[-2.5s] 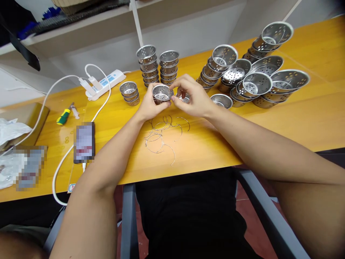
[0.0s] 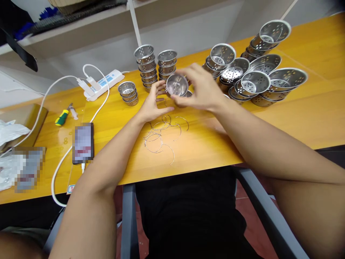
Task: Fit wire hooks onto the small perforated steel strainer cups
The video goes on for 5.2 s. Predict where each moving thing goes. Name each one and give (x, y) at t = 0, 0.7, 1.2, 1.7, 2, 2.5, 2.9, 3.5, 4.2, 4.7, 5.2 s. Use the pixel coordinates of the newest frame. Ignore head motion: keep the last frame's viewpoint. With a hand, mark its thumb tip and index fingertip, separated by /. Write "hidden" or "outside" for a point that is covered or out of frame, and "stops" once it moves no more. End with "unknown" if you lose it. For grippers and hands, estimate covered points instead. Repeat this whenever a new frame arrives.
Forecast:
perforated steel strainer cup: (177, 86) (192, 68) (205, 78) (218, 87) (221, 95) stops
perforated steel strainer cup: (185, 97) (185, 97) (175, 99) (176, 98) (175, 99) (164, 90) (156, 90) (157, 92) (157, 91) (156, 91) (159, 94)
thin curved wire hook: hidden hidden hidden hidden hidden hidden hidden (159, 126) (167, 109) (172, 96) (180, 92)
left hand: (172, 110)/(166, 80) (170, 113)/(176, 96) (165, 105)/(167, 100) (166, 106)/(168, 99) (168, 110)/(171, 101) (167, 101)/(160, 90) (164, 98)/(153, 81) (165, 100)/(155, 82) (167, 98)/(156, 82) (164, 102)/(156, 83) (167, 106)/(159, 85)
right hand: (170, 102)/(171, 76) (187, 84)/(189, 51) unknown

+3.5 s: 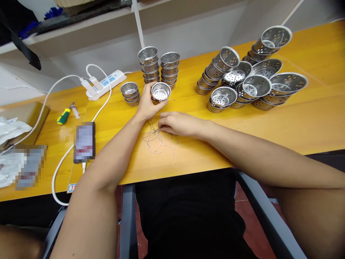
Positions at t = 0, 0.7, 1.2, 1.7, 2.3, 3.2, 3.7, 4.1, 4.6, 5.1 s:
perforated steel strainer cup: (161, 93) (160, 92) (159, 92) (162, 95) (170, 98) (169, 97) (169, 98) (169, 98) (166, 93) (166, 93)
thin curved wire hook: (160, 127) (170, 110) (174, 97) (182, 93) (179, 93) (175, 95) (175, 98) (174, 99) (174, 92) (173, 92)
left hand: (167, 101)/(157, 83) (169, 99)/(159, 83) (167, 103)/(158, 84) (169, 107)/(162, 86) (175, 113)/(171, 88) (174, 110)/(171, 89) (175, 112)/(171, 92) (175, 112)/(172, 90) (172, 106)/(164, 82) (171, 107)/(164, 82)
right hand: (162, 129)/(161, 131) (166, 106)/(171, 108) (170, 94)/(176, 100) (174, 92)/(178, 90) (169, 94)/(177, 94) (172, 95)/(172, 95) (173, 99)/(177, 97) (172, 101)/(177, 100) (170, 101)/(171, 94) (171, 101)/(169, 96)

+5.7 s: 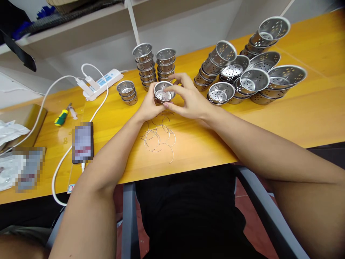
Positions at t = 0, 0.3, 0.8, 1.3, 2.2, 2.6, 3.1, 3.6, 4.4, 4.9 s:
perforated steel strainer cup: (163, 92) (169, 102) (185, 100) (196, 93) (196, 93) (196, 93) (196, 93) (196, 93) (196, 93) hidden
perforated steel strainer cup: (126, 89) (126, 89) (126, 89) (126, 89) (127, 87) (128, 88) (129, 88) (127, 87) (127, 83) (155, 89)
thin curved wire hook: hidden hidden hidden hidden hidden (163, 116) (161, 110) (164, 105) (164, 96) (177, 85)
left hand: (171, 107)/(165, 84) (168, 113)/(168, 100) (170, 112)/(170, 98) (159, 92)/(154, 79) (139, 84)/(124, 80) (137, 82)/(127, 82) (141, 83)/(131, 84) (137, 86)/(125, 82) (142, 84)/(123, 76) (170, 97)/(153, 77)
right hand: (164, 107)/(159, 93) (166, 110)/(162, 107) (178, 103)/(179, 96) (169, 110)/(166, 102) (162, 125)/(161, 118) (164, 117)/(165, 121) (162, 111)/(159, 111) (159, 106)/(163, 103) (162, 100)/(165, 99) (170, 88)/(173, 86)

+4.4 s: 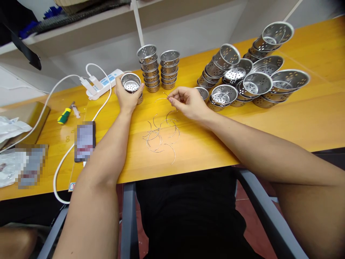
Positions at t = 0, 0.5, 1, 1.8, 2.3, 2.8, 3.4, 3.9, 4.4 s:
perforated steel strainer cup: (131, 83) (159, 90) (167, 88) (168, 95) (166, 95) (170, 96) stops
thin curved wire hook: (168, 96) (180, 86) (184, 78) (179, 84) (180, 85) (179, 88) (179, 89) (173, 94) (173, 97)
left hand: (145, 85)/(127, 76) (173, 98)/(157, 78) (175, 100)/(165, 75) (177, 107)/(169, 83) (176, 106)/(168, 83) (179, 114)/(172, 83) (179, 113)/(171, 83) (175, 107)/(171, 89) (178, 108)/(173, 88)
right hand: (165, 101)/(168, 99) (174, 88)/(177, 87) (185, 82)/(181, 79) (175, 88)/(175, 86) (175, 88)/(176, 85) (172, 90)/(177, 90) (172, 89)/(177, 89) (173, 102)/(173, 95) (170, 102)/(177, 97)

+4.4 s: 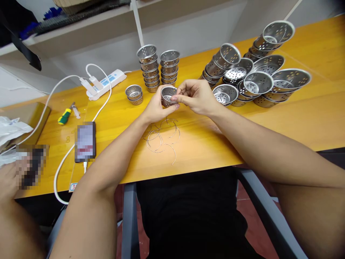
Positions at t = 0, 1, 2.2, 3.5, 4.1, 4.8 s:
perforated steel strainer cup: (169, 96) (167, 93) (197, 89) (201, 90) stops
left hand: (178, 108)/(173, 88) (175, 104)/(168, 82) (174, 107)/(169, 84) (152, 89)/(130, 80) (147, 86)/(130, 78) (145, 85)/(126, 79)
right hand: (171, 102)/(177, 97) (169, 103)/(164, 100) (186, 104)/(188, 80) (171, 124)/(169, 122) (174, 121)/(166, 117) (170, 117)/(170, 119)

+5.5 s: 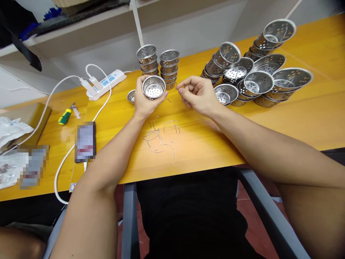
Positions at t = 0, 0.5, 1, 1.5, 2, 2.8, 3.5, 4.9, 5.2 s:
perforated steel strainer cup: (154, 88) (154, 88) (160, 89) (163, 92) (166, 93) (164, 94) (164, 94) (168, 98) (168, 99)
thin curved wire hook: (178, 88) (175, 99) (179, 89) (183, 79) (183, 76) (183, 80) (183, 80) (174, 96) (175, 96)
left hand: (169, 93)/(151, 78) (172, 93)/(154, 77) (172, 98)/(160, 78) (169, 106)/(159, 83) (174, 106)/(162, 82) (176, 106)/(165, 85) (175, 105)/(166, 85) (180, 107)/(171, 92) (179, 110)/(173, 93)
right hand: (173, 89)/(178, 89) (168, 97)/(174, 96) (174, 88)/(177, 91) (183, 82)/(181, 82) (183, 82)/(181, 82) (179, 84)/(182, 84) (182, 82)/(182, 83) (172, 94)/(172, 94) (176, 102)/(177, 96)

